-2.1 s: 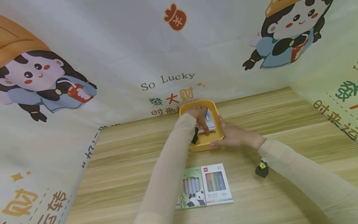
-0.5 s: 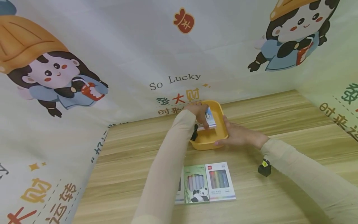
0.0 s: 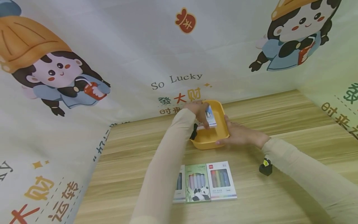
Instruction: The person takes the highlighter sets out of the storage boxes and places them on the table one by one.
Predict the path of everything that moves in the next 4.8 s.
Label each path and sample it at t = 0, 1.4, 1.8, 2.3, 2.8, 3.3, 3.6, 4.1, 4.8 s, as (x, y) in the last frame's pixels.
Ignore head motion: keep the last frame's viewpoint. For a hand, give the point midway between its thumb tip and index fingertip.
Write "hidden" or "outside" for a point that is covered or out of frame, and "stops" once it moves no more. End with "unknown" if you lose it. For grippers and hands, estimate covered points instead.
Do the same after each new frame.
blue and white highlighter box: (205, 117) (196, 118) (193, 119) (192, 121) (189, 123) (185, 125) (183, 127) (180, 129) (178, 132)
left hand: (203, 116) (194, 117) (192, 118) (190, 120) (189, 122) (185, 125) (183, 125) (180, 127) unknown

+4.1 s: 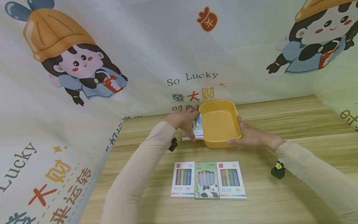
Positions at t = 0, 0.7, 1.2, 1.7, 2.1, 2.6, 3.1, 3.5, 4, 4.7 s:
blue and white highlighter box: (192, 126) (190, 129) (189, 130) (187, 131) (184, 132) (179, 133) (177, 136) (174, 136) (170, 139) (167, 143)

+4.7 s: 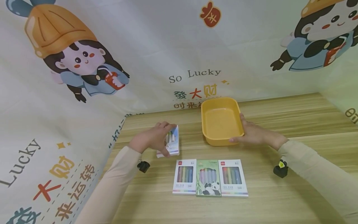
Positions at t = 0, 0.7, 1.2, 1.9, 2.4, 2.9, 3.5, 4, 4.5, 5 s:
blue and white highlighter box: (169, 141) (166, 145) (164, 150) (164, 154) (164, 157) (164, 160) (163, 163) (163, 166) (163, 168) (162, 170)
left hand: (170, 138) (167, 142) (166, 146) (166, 151) (166, 154) (165, 156) (165, 159) (165, 162) (165, 164) (165, 166)

